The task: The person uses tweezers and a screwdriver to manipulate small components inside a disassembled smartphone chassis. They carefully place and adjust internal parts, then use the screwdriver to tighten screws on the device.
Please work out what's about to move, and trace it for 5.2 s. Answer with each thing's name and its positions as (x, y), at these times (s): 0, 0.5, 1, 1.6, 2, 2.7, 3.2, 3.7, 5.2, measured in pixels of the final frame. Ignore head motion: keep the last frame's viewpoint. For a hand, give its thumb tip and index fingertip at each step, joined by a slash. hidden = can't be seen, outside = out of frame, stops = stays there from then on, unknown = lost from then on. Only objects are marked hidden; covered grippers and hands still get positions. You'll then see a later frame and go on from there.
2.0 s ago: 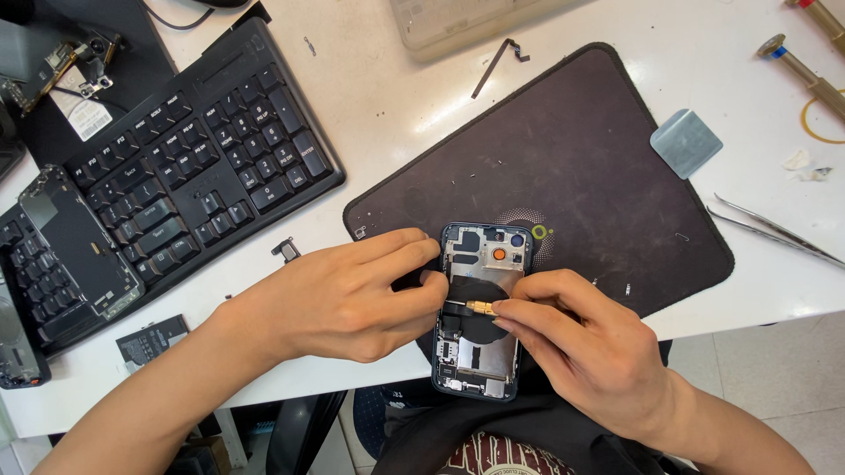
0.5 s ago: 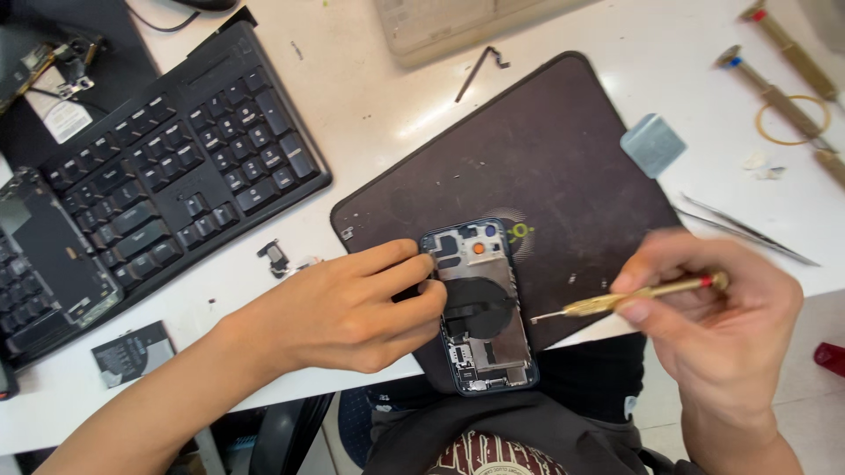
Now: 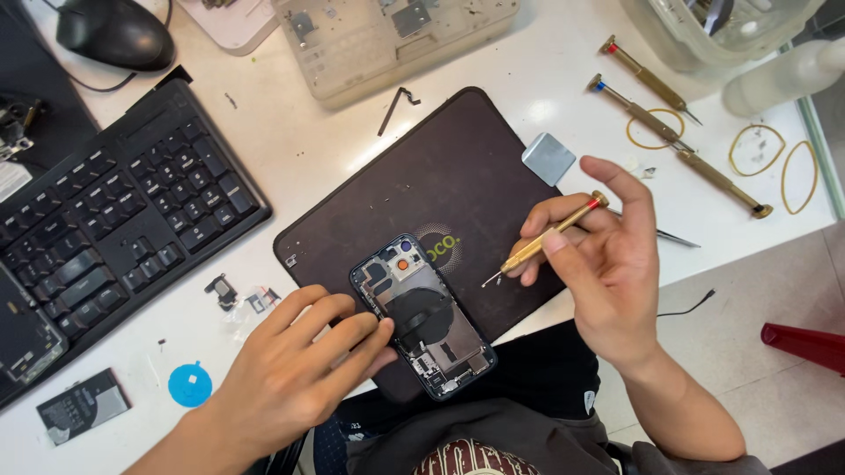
brass screwdriver with red band: (544, 240) (483, 271) (483, 276) (484, 277) (487, 275) (666, 158) (641, 165) stops
brass screwdriver with black band: (718, 181) (718, 181) (718, 181) (718, 181) (718, 181) (733, 179) (742, 178) hidden (469, 275)
left hand: (389, 352)/(386, 324) (425, 328)/(401, 311) (419, 327)/(405, 317) (420, 323)/(405, 313) (418, 323)/(401, 311) (418, 320)/(405, 311) (408, 318)/(395, 312) (412, 318)/(400, 309) (416, 324)/(403, 316)
right hand: (553, 235)/(587, 161) (484, 272)/(499, 199) (481, 276)/(491, 207) (482, 276)/(490, 211) (487, 275)/(495, 210) (645, 192)/(660, 106) (735, 178)/(753, 159) (748, 210)/(786, 171) (478, 271)/(492, 199)

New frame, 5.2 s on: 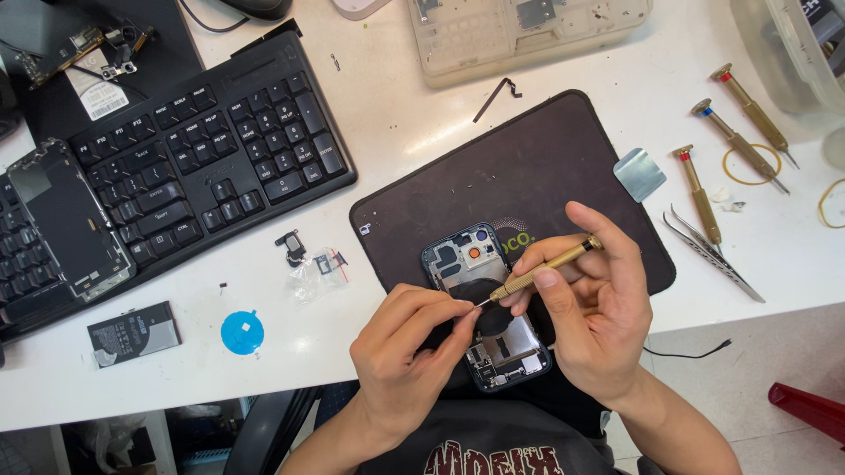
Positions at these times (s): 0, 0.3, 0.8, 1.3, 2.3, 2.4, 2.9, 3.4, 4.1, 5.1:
open smartphone chassis: (486, 307) (486, 307) (490, 314) (491, 291) (491, 282) (491, 282) (494, 284) stops
brass screwdriver with black band: (541, 272) (544, 276) (667, 270) (690, 272) (523, 296) (515, 297) (490, 292) (487, 292) (488, 291) (497, 303)
left hand: (472, 315)/(464, 304) (484, 344)/(466, 298) (447, 296)/(535, 261) (435, 331)/(463, 249) (448, 319)/(458, 305) (448, 319)/(458, 304) (454, 324)/(454, 305) (451, 328)/(451, 308) (452, 327)/(452, 309) (461, 332)/(449, 319)
right hand: (545, 271)/(573, 203) (556, 272)/(583, 207) (680, 256)/(723, 200) (689, 271)/(767, 203) (519, 313)/(542, 264) (513, 314)/(530, 267) (494, 312)/(504, 270) (492, 310)/(495, 265) (500, 302)/(511, 264) (499, 309)/(528, 249)

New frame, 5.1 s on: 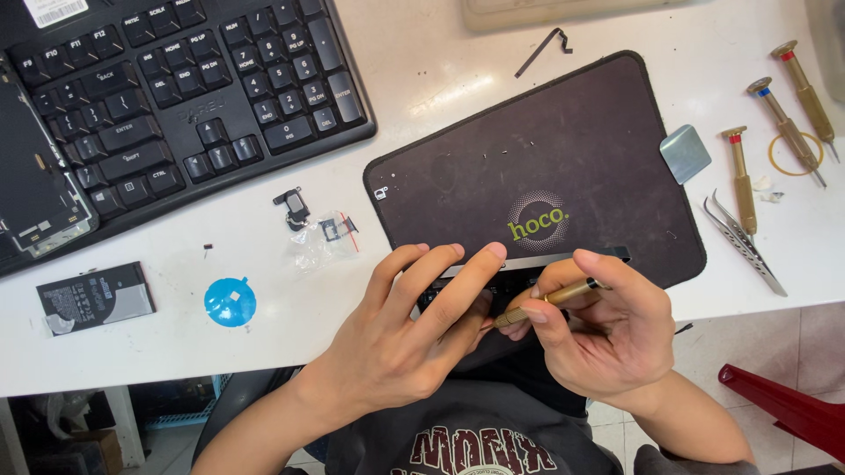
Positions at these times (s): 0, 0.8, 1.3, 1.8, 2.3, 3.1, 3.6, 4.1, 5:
brass screwdriver with black band: (544, 302) (544, 299) (578, 310) (538, 294) (537, 294) (545, 292) (545, 291) (541, 284) (515, 278)
right hand: (535, 303)/(590, 245) (534, 299)/(591, 241) (563, 312)/(601, 267) (524, 303)/(566, 272) (520, 305)/(556, 271) (520, 302)/(536, 272) (507, 306)/(523, 269) (499, 305)/(516, 265) (503, 292)/(509, 237)

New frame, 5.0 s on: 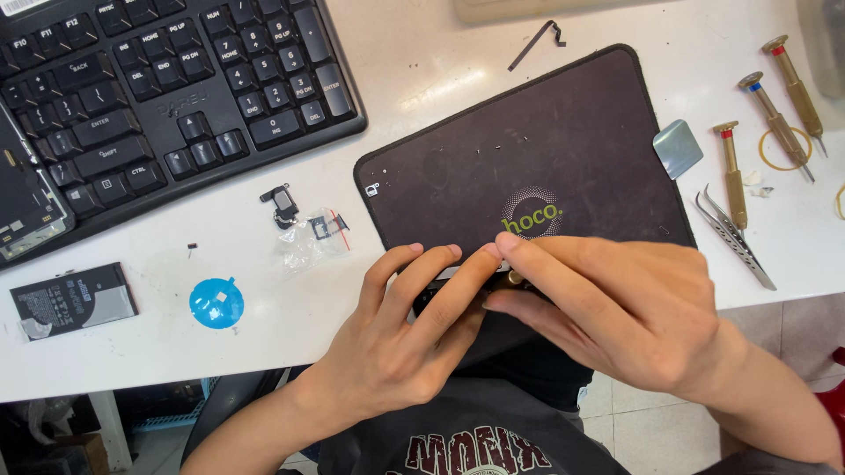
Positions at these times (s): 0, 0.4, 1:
brass screwdriver with black band: (514, 278) (512, 277) (616, 298)
right hand: (501, 292)/(507, 236) (497, 280)/(503, 239) (629, 293)/(683, 225)

